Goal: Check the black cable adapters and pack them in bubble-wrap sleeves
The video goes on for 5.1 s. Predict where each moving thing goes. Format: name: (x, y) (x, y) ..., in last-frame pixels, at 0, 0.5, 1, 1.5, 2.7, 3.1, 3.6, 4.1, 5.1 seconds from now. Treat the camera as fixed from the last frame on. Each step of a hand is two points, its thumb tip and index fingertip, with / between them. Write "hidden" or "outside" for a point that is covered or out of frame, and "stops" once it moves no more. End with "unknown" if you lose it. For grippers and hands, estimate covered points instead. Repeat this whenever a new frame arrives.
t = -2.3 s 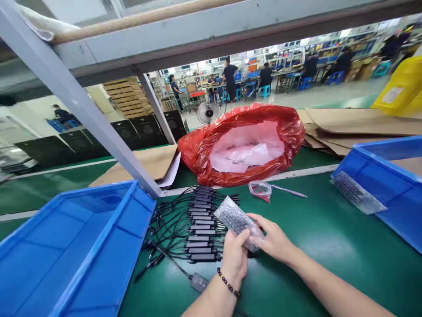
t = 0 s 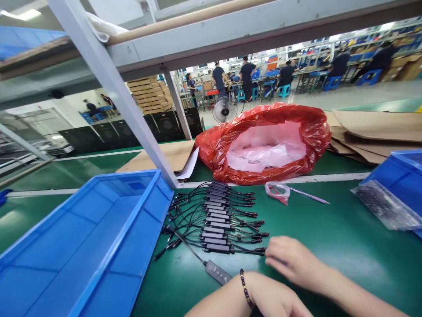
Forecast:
black cable adapter: (218, 273) (220, 271) (228, 267) (252, 220) (254, 221) (252, 223) (251, 223) (249, 226) (251, 228)
left hand: outside (264, 276)/(261, 282) unknown
right hand: (270, 253)/(271, 258) (237, 274)/(246, 285) (264, 261)/(262, 267) (263, 240)/(259, 248) (259, 237)/(256, 248) (257, 239)/(261, 258) (256, 240)/(262, 260) (255, 243)/(255, 257) unknown

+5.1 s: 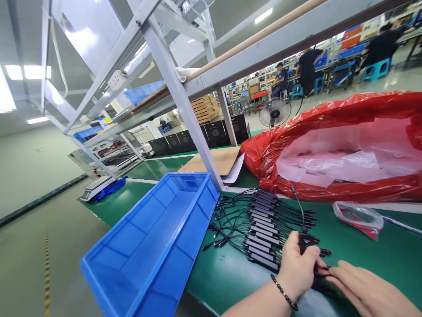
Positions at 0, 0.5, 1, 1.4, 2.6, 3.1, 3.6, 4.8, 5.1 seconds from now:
black cable adapter: (309, 249) (328, 266) (326, 268) (330, 273) (338, 276) (340, 281) (340, 282) (355, 279) (323, 252)
left hand: (322, 245)/(313, 247) (351, 274)/(338, 271) (347, 267)/(342, 270) (355, 277)/(355, 282) (370, 287)/(351, 303) (374, 296)/(348, 302) (362, 301)/(346, 298) (374, 311)/(367, 308) (348, 273)/(343, 275)

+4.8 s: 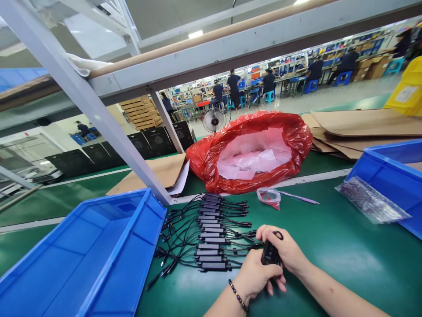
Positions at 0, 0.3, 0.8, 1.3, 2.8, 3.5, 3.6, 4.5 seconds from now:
black cable adapter: (271, 250) (253, 237) (248, 236) (245, 237) (250, 243) (248, 235) (249, 235) (260, 235)
bubble-wrap sleeve: hidden hidden hidden (259, 226) (251, 218) (244, 233) (247, 234) (263, 234)
left hand: (283, 269)/(280, 269) (267, 248)/(265, 250) (260, 251)/(260, 257) (260, 245)/(258, 243) (258, 237)/(256, 235) (251, 233)/(252, 229) (255, 236)/(255, 230) (274, 251)/(270, 236)
right hand: (265, 229)/(265, 243) (252, 182)/(249, 181) (254, 179)/(253, 182) (265, 236)/(263, 237) (255, 258)/(249, 231) (258, 247)/(251, 222) (258, 244)/(253, 221) (263, 238)/(259, 236)

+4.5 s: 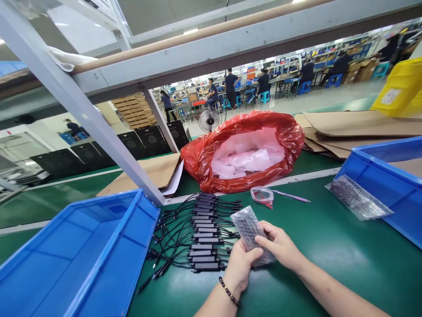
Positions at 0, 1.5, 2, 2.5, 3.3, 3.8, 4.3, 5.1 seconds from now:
bubble-wrap sleeve: (253, 234) (353, 194) (345, 202) stops
black cable adapter: (206, 266) (206, 266) (206, 266) (210, 257) (238, 250) (235, 238) stops
left hand: (265, 250)/(262, 235) (273, 262)/(270, 263) unknown
right hand: (254, 237)/(251, 235) (333, 192)/(339, 184) (236, 270)/(240, 274) (238, 251)/(240, 258) (259, 229)/(258, 222) (241, 258)/(251, 271) (247, 254)/(244, 269) (242, 255)/(249, 270)

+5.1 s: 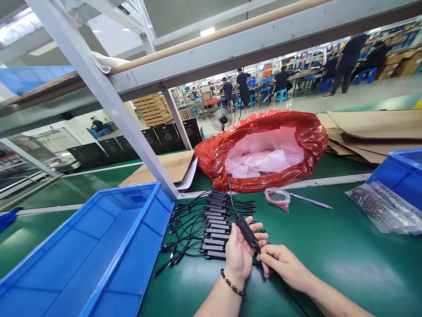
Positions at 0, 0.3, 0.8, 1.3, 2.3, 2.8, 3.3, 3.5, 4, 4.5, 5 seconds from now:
black cable adapter: (248, 234) (251, 237) (249, 238) (252, 235) (253, 235) (253, 235) (253, 235) (254, 235) (250, 238) (251, 239) (262, 241)
left hand: (238, 222)/(251, 220) (252, 229)/(249, 230) (248, 226)/(249, 220) (243, 224)/(252, 220) (249, 227)/(253, 221) (255, 231)/(253, 222) (250, 227)/(254, 222) (250, 227)/(252, 221) (252, 228)/(248, 227) (258, 229)/(254, 228) (273, 242)/(270, 241)
right hand: (257, 253)/(263, 269) (255, 257)/(264, 271) (257, 255)/(256, 269) (259, 252)/(256, 268) (258, 254)/(257, 268) (259, 251)/(258, 264) (259, 252)/(258, 265) (259, 252)/(258, 265) (254, 260)/(260, 275) (266, 253)/(263, 254) (274, 238)/(272, 242)

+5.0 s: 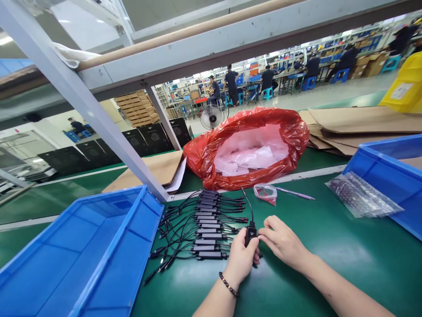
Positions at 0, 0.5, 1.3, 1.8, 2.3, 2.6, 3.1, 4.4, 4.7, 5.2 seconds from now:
black cable adapter: (251, 238) (251, 239) (254, 243) (261, 249) (262, 250) (262, 250) (249, 235) (270, 248) (254, 233) (255, 236)
left hand: (261, 237)/(258, 237) (260, 236)/(260, 236) (268, 244)/(265, 246) (274, 255)/(267, 254) (274, 257)/(267, 257) (274, 257)/(266, 257) (260, 237)/(256, 242) (280, 266)/(278, 269) (268, 246)/(265, 251) (267, 248)/(262, 251)
right hand: (262, 234)/(261, 237) (258, 229)/(256, 236) (259, 231)/(256, 232) (272, 213)/(268, 220) (280, 208)/(276, 208) (279, 207)/(277, 209) (278, 208)/(283, 200) (261, 230)/(266, 246) (246, 193)/(243, 199) (228, 180)/(224, 164)

